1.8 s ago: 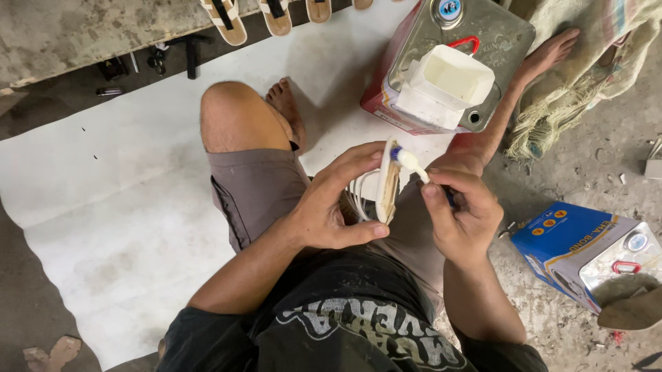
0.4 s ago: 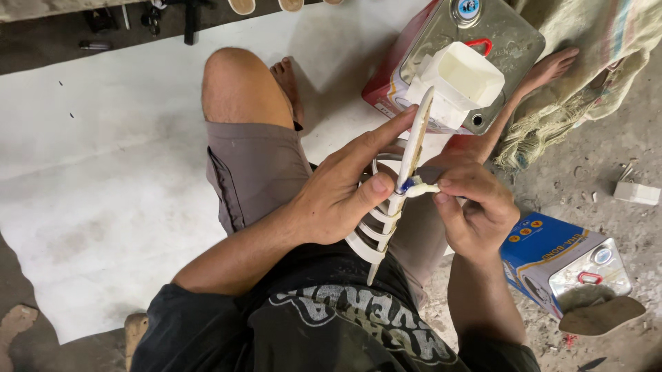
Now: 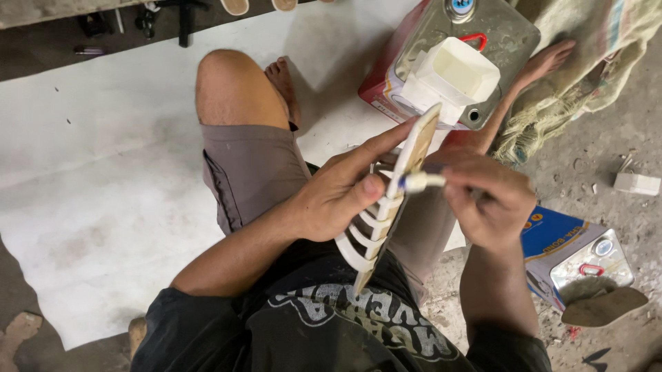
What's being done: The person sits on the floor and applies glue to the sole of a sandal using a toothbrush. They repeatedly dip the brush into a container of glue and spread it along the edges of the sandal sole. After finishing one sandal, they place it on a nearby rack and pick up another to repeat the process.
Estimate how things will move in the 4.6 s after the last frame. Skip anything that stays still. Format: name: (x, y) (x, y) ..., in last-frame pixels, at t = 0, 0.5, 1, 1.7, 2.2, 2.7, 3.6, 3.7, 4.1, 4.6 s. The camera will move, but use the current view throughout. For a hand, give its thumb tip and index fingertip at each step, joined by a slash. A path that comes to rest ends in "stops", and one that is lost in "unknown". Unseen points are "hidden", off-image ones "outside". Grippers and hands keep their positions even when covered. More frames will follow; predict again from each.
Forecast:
white strappy sandal with tan sole: (391, 198) (361, 195) (355, 190) (388, 198) (392, 198) (387, 195) (390, 185) (387, 181) (389, 178) (382, 176)
blue and white toothbrush: (445, 181) (492, 90) (488, 113) (425, 190) (434, 180) (431, 200) (430, 198) (426, 202) stops
left hand: (377, 188)/(407, 121) (328, 135)/(374, 149) (324, 133)/(361, 134) (378, 165)/(381, 119) (385, 170)/(391, 121) (374, 160)/(380, 115) (382, 206)/(369, 116) (382, 200)/(367, 114) (381, 195)/(370, 112) (372, 181)/(361, 105)
right hand: (447, 182)/(449, 174) (496, 102)/(499, 92) (502, 117)/(503, 114) (426, 190)/(431, 185) (439, 180)/(443, 174) (436, 199)/(439, 193) (431, 198)/(436, 193) (427, 202)/(432, 198) (431, 199)/(435, 195) (433, 203)/(436, 197)

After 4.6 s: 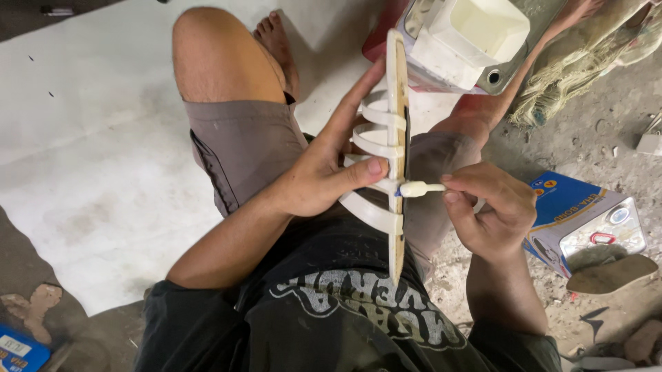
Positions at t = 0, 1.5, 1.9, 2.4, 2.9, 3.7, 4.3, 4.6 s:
white strappy sandal with tan sole: (394, 160) (359, 146) (379, 130) (382, 134) (370, 125) (371, 116) (390, 109) (424, 104)
blue and white toothbrush: (444, 187) (527, 54) (434, 178) (433, 183) (438, 197) (446, 191) (452, 219) (520, 192)
left hand: (383, 168)/(371, 72) (341, 189)/(354, 101) (374, 191)/(363, 89) (376, 197)/(365, 92) (369, 180)/(353, 82) (375, 179)/(345, 78) (375, 116)/(344, 73) (404, 160)/(350, 72)
right hand: (449, 186)/(454, 179) (534, 61)/(539, 53) (439, 181)/(442, 171) (436, 182)/(440, 177) (443, 195)/(443, 189) (451, 191)/(453, 183) (431, 166)/(458, 161) (486, 150)/(502, 153)

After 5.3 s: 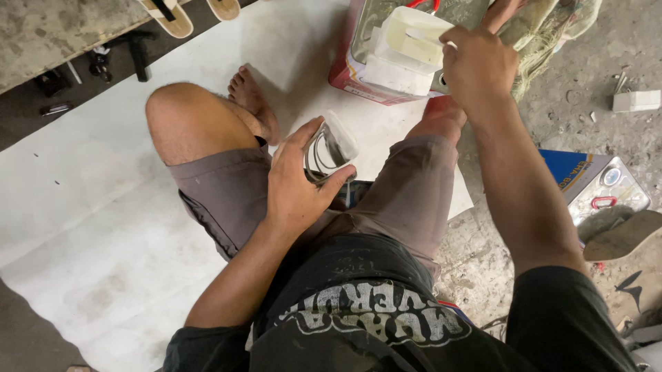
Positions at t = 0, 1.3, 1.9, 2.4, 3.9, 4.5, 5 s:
white strappy sandal with tan sole: (331, 145) (336, 137) (369, 172) (361, 173) (337, 172) (331, 165) (329, 182)
blue and white toothbrush: (443, 43) (383, 188) (411, 136) (408, 140) (405, 171) (411, 118) (443, 39)
left hand: (350, 170)/(315, 120) (338, 169)/(333, 165) (361, 192)/(360, 136) (355, 184)/(352, 105) (324, 158)/(307, 89) (288, 128)/(294, 89) (302, 172)/(300, 135)
right hand: (449, 50)/(446, 41) (385, 190)/(387, 182) (417, 142)/(419, 133) (413, 142)/(417, 134) (406, 166)/(408, 163) (421, 124)/(420, 117) (453, 44)/(445, 38)

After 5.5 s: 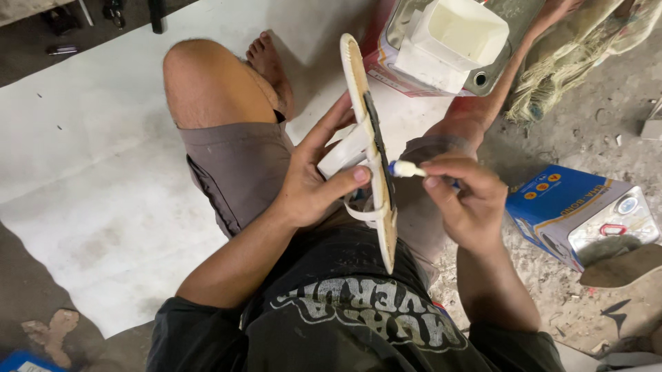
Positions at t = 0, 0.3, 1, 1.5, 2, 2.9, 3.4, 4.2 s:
white strappy sandal with tan sole: (370, 155) (371, 155) (367, 146) (357, 137) (365, 135) (306, 119) (182, 14) outside
blue and white toothbrush: (425, 174) (416, 176) (415, 178) (416, 199) (450, 130) outside (366, 92) (382, 85)
left hand: (365, 174)/(346, 98) (369, 175)/(348, 95) (363, 173)/(342, 93) (361, 162)/(330, 90) (362, 168)/(351, 103) (295, 136)/(237, 75) (213, 29)/(134, 22) outside
right hand: (431, 177)/(432, 166) (419, 176)/(421, 171) (421, 177)/(422, 171) (421, 198)/(423, 191) (426, 151)/(426, 152) (369, 52)/(372, 53) (346, 133)/(359, 116) (350, 117)/(367, 109)

